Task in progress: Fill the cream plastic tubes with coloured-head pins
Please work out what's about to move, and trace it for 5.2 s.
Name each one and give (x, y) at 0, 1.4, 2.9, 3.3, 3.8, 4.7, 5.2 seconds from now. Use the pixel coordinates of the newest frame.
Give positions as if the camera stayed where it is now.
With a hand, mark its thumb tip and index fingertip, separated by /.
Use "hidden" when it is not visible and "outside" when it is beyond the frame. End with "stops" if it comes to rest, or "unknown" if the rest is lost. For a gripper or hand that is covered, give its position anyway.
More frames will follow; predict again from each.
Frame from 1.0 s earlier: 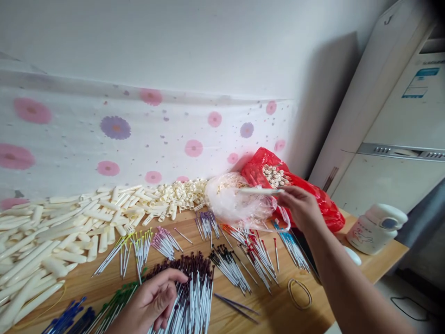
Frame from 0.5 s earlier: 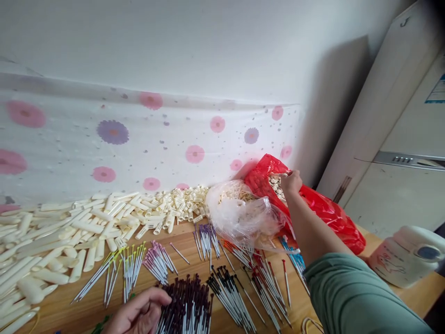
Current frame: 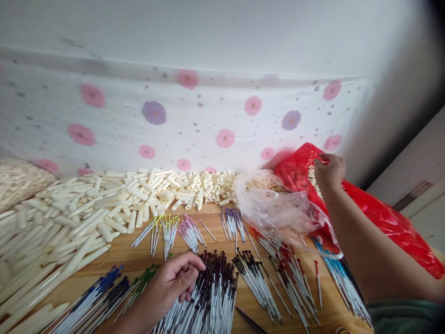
cream plastic tube: hidden hidden (204, 281) (208, 307) (209, 308) (205, 288) (206, 290)
left hand: (200, 269)/(202, 273) (164, 251)/(175, 250) (203, 295)/(208, 280) (214, 321)/(217, 308) (213, 322)/(216, 314) (207, 306)/(201, 319) (206, 302)/(202, 303)
right hand: (312, 159)/(315, 156) (195, 229)/(191, 226) (217, 270)/(208, 237) (217, 263)/(201, 237) (215, 263)/(199, 237) (210, 281)/(218, 274) (214, 285)/(223, 281)

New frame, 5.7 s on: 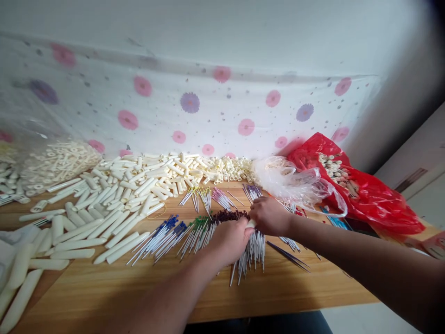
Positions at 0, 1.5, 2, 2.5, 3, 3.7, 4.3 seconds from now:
cream plastic tube: (249, 224) (240, 203) (236, 202) (236, 202) (213, 190) (210, 188) (229, 198)
yellow-head pin: hidden hidden hidden hidden (227, 188) (229, 201) (280, 181)
left hand: (249, 225)/(247, 228) (242, 206)/(239, 217) (242, 204)/(239, 214) (243, 205)/(238, 213) (226, 194)/(218, 194) (228, 195)/(217, 194) (238, 205)/(233, 207)
right hand: (252, 217)/(255, 218) (223, 186)/(221, 185) (210, 190)/(208, 187) (210, 192)/(209, 191) (235, 204)/(233, 206) (232, 218)/(231, 204) (290, 187)/(287, 188)

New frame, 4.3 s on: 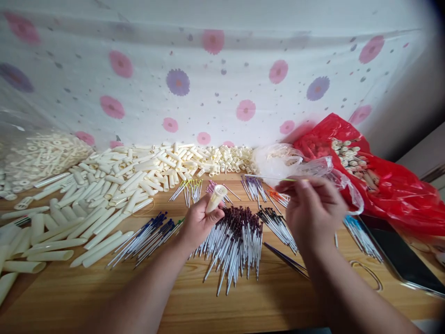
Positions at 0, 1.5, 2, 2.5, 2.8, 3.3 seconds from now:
cream plastic tube: (215, 199) (236, 210) (235, 209) (233, 207) (232, 200) (228, 225)
yellow-head pin: (278, 179) (254, 208) hidden hidden hidden hidden
left hand: (223, 210)/(221, 210) (229, 212)/(233, 201) (232, 212)/(232, 202) (228, 209)/(230, 202) (228, 206)/(229, 207) (241, 225)/(222, 234)
right hand: (291, 188)/(287, 190) (259, 211)/(257, 210) (255, 211)/(250, 212) (250, 206)/(245, 208) (265, 192)/(261, 190) (227, 181)/(227, 180)

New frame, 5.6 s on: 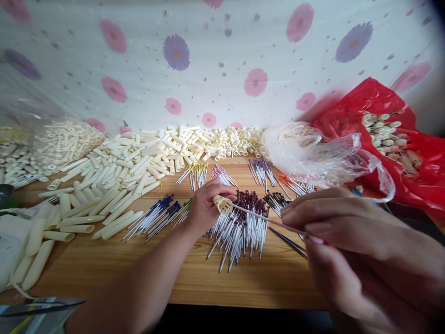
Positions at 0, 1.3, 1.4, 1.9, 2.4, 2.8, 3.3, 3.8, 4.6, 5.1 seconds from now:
cream plastic tube: (222, 204) (227, 193) (228, 194) (224, 189) (219, 174) (219, 175) (217, 174) (204, 175) (204, 180) (209, 187)
purple-head pin: hidden hidden hidden hidden hidden hidden hidden (225, 181) (224, 210) (232, 205)
left hand: (239, 197)/(238, 197) (229, 205)/(235, 186) (227, 199)/(233, 187) (228, 194)/(224, 185) (213, 178)/(218, 183) (214, 179)/(219, 182) (211, 178)/(217, 181) (222, 183)/(219, 183) (229, 196)/(229, 198) (232, 197)/(231, 203)

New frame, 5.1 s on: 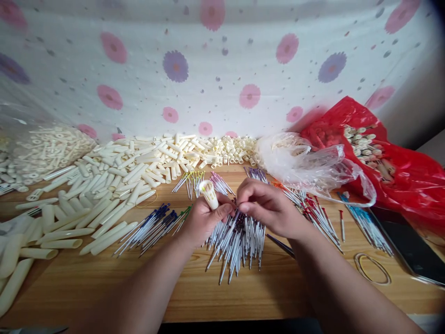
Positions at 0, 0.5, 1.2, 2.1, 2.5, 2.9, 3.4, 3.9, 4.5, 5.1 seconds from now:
cream plastic tube: (210, 196) (218, 205) (221, 207) (224, 200) (224, 198) (224, 194) (222, 193) (225, 194) (225, 196) (232, 193)
purple-head pin: (234, 213) (261, 216) (269, 221) (236, 200) hidden hidden hidden hidden hidden hidden
left hand: (233, 205)/(231, 211) (231, 200)/(229, 204) (231, 201)/(230, 206) (223, 206)/(229, 188) (225, 203)/(226, 191) (225, 199)/(221, 191) (223, 196)/(219, 192) (227, 199)/(222, 194) (229, 199)/(224, 198) (226, 202)/(233, 204)
right hand: (243, 206)/(247, 210) (285, 229)/(278, 238) (288, 248)/(290, 244) (242, 204)/(238, 200) (244, 200)/(241, 201) (241, 194)/(239, 199) (240, 194)/(238, 200) (242, 193)/(242, 201) (240, 194)/(242, 202) (294, 244)/(291, 246)

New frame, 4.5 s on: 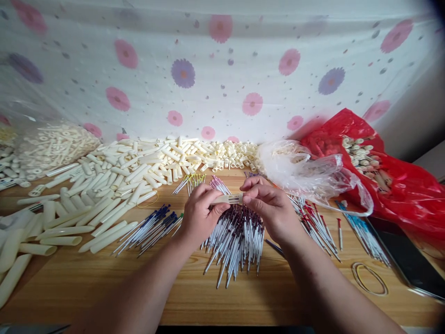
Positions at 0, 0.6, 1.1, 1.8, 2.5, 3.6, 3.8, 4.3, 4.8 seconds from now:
cream plastic tube: (227, 199) (233, 197) (234, 209) (237, 215) (239, 220) (242, 222) (242, 223) (234, 203) (234, 201)
dark metal tweezers: (275, 248) (280, 249) (314, 247) (310, 235) (314, 231) (317, 229) (313, 230) (278, 248) (287, 259)
left hand: (230, 203)/(225, 201) (228, 205)/(234, 208) (225, 215)/(244, 225) (229, 219)/(245, 229) (232, 221)/(246, 233) unknown
right hand: (242, 198)/(244, 206) (293, 251)/(290, 252) (309, 256)/(311, 257) (278, 231)/(285, 226) (280, 233)/(287, 226) (283, 229)/(288, 223) (281, 232)/(285, 227) (291, 260)/(280, 262) (298, 211)/(288, 210)

